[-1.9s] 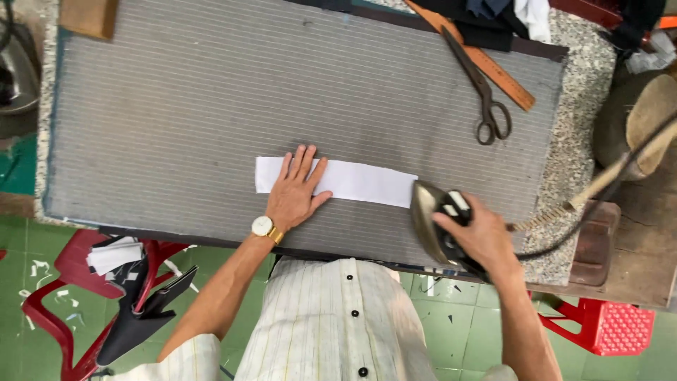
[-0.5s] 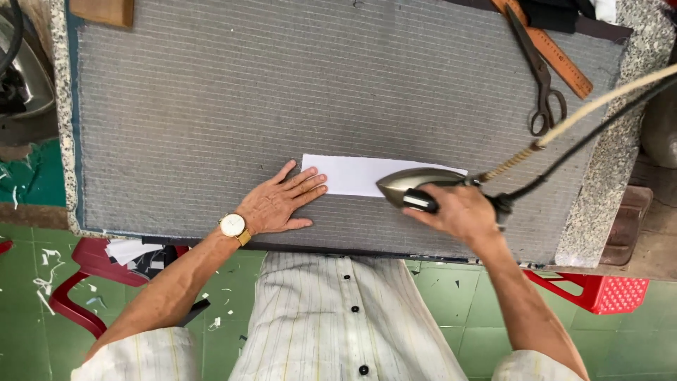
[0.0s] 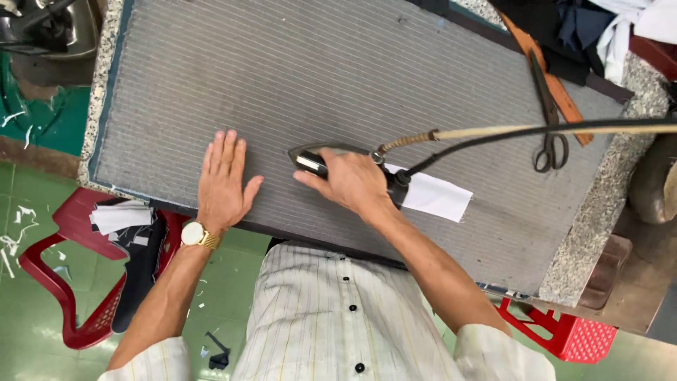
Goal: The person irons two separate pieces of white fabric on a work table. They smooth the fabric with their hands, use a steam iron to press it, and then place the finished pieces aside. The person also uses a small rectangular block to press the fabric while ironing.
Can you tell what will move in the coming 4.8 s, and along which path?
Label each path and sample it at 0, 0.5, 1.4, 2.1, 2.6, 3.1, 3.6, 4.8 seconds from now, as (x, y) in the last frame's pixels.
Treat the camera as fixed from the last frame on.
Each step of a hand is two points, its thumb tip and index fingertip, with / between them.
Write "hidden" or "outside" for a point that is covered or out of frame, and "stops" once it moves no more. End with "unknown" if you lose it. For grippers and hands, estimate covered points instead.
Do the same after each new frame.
steam iron with black handle: (349, 173) (434, 208) (427, 201) (396, 196) (503, 229) (413, 216) (360, 181) (410, 206)
left hand: (263, 176)/(243, 141) (362, 213)/(356, 168) (310, 193)/(307, 152) (257, 165)/(249, 139) (258, 164)/(251, 141) (256, 166)/(249, 141) (242, 126)/(229, 106) (280, 146)/(275, 121)
right hand: (300, 178)/(322, 166) (402, 189)/(418, 191) (391, 211)/(402, 198) (355, 188)/(374, 183) (492, 200)/(507, 207) (374, 210)/(391, 196) (316, 170)/(336, 165) (366, 210)/(383, 202)

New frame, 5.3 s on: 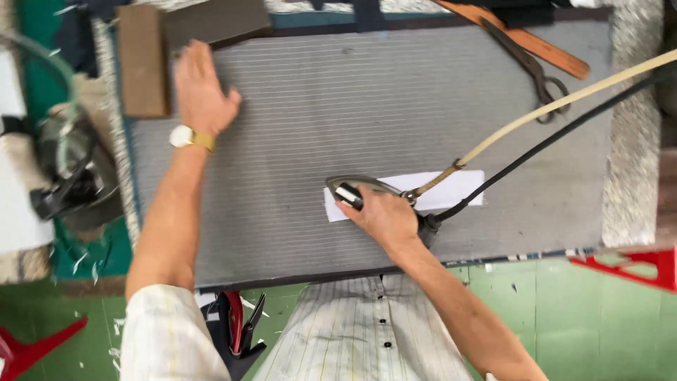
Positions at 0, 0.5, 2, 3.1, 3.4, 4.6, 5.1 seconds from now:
white fabric strip: (406, 193) (406, 193) (406, 193) (402, 196) (408, 177) (400, 205) (400, 205)
steam iron with black handle: (379, 204) (495, 196) (576, 197) (572, 201) stops
dark rectangular pressing block: (218, 21) (224, 21) (449, 182) (226, 128) stops
left hand: (234, 92)/(205, 45) (218, 51)/outside (442, 207)/(446, 166) (337, 199)/(337, 194) (332, 198)/(337, 197) (376, 226)/(351, 191) (369, 230)/(340, 198)
right hand: (338, 205)/(366, 192) (463, 186)/(490, 173) (562, 174)/(574, 176) (468, 188)/(467, 181) (479, 189)/(476, 186) (426, 220)/(451, 184) (474, 211)/(498, 183)

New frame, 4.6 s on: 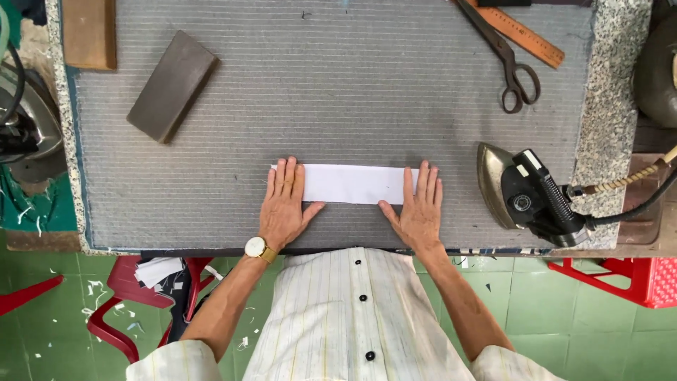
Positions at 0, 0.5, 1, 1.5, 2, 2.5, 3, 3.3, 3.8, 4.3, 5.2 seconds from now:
steam iron with black handle: (527, 195) (527, 195) (526, 193) (471, 196) (396, 179) (301, 164) (336, 173) (426, 187) (521, 214) (523, 211) (547, 194)
dark rectangular pressing block: (172, 87) (172, 87) (172, 87) (172, 87) (172, 87) (172, 87) (172, 87) (172, 87) (191, 79) (311, 173) (213, 105)
left hand: (325, 204)/(302, 166) (317, 209)/(290, 172) (295, 218)/(260, 193) (306, 216)/(274, 184) (314, 205)/(289, 171) (234, 205)/(216, 185) (231, 200)/(212, 186) (208, 154)/(176, 137) (205, 115)/(164, 85) (298, 195)/(301, 151) (215, 142)/(198, 110)
right hand: (378, 203)/(407, 169) (426, 198)/(450, 169) (515, 185)/(534, 159) (436, 200)/(454, 168) (357, 190)/(361, 165) (254, 190)/(257, 166) (284, 190)/(299, 176) (389, 186)/(400, 172) (508, 183)/(522, 192) (503, 182)/(520, 180) (545, 155)/(564, 143)

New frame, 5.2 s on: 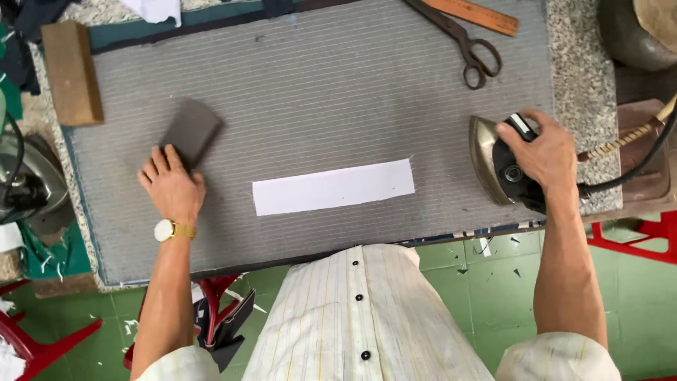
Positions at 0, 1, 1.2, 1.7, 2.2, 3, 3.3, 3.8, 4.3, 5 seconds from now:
white fabric strip: (334, 188) (325, 162) (320, 152) (326, 176) stops
steam iron with black handle: (516, 165) (509, 167) (509, 167) (509, 167) (509, 167) (477, 174) (388, 184) (260, 185) (312, 179) (472, 183)
dark rectangular pressing block: (187, 141) (136, 157) (136, 157) (136, 157) (136, 157) (136, 157) (136, 157) (136, 157) (142, 150) (331, 187)
left hand: (192, 174)/(169, 148) (245, 182)/(244, 175) (240, 183)/(243, 179) (275, 200)/(253, 178) (296, 205)/(273, 173) (289, 227)/(269, 196) (288, 227)/(269, 194) (179, 203)/(143, 191) (155, 171)/(113, 149) (329, 205)/(336, 179)
right hand: (500, 127)/(521, 112) (402, 151)/(399, 148) (406, 149)/(400, 148) (372, 188)/(386, 160) (364, 188)/(385, 152) (467, 168)/(480, 151) (357, 193)/(378, 173) (216, 214)/(240, 197) (262, 193)/(281, 180) (446, 160)/(471, 175)

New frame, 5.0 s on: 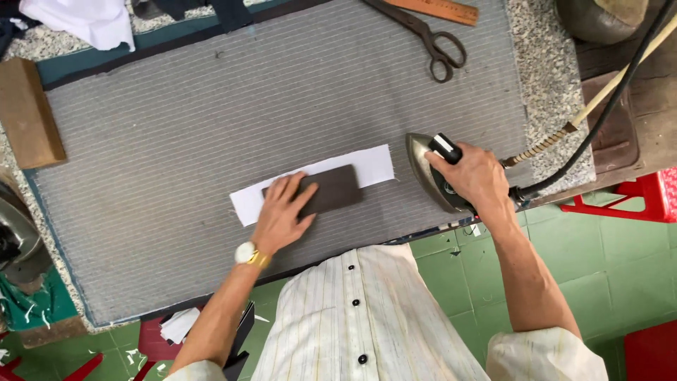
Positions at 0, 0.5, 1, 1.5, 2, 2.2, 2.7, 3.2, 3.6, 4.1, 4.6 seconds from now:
white fabric strip: (313, 183) (313, 183) (313, 183) (313, 183) (313, 183) (313, 183) (313, 183) (314, 182) (288, 168) stops
steam iron with black handle: (453, 176) (497, 188) (659, 135) (632, 116) stops
dark rectangular pressing block: (315, 194) (357, 165) (357, 165) (354, 166) (352, 165) (314, 156) (137, 183) stops
left hand: (315, 213)/(318, 186) (357, 185)/(361, 157) (360, 185)/(362, 155) (359, 187)/(362, 154) (363, 183)/(361, 153) (318, 175)/(307, 151) (217, 196)/(203, 188) (247, 204)/(244, 205) (228, 182)/(203, 168) (227, 180)/(215, 182) (211, 184)/(208, 186)
right hand: (424, 157)/(451, 168) (481, 172)/(497, 180) (671, 91)/outside (659, 70)/outside (484, 143)/(486, 132) (437, 160)/(435, 149) (393, 178)/(391, 168) (416, 194)/(416, 183) (508, 189)/(511, 174) (640, 151)/outside (504, 151)/(514, 134)

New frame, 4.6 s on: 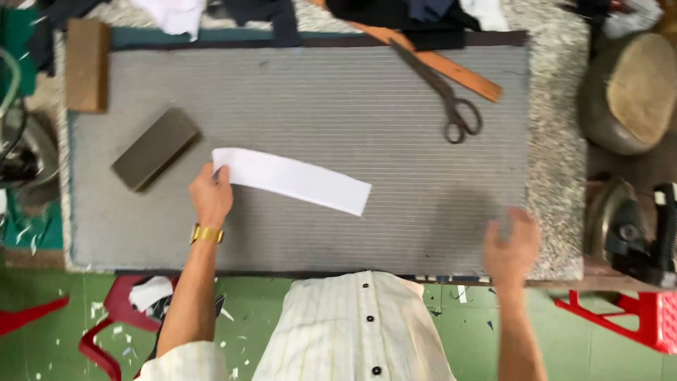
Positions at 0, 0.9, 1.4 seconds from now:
white fabric strip: (294, 179) (287, 181) (317, 184)
left hand: (222, 169)/(219, 169) (221, 180)/(218, 184) (327, 206)/(321, 197)
right hand: (495, 221)/(508, 208) (364, 216)/(366, 209) (375, 225)/(375, 218)

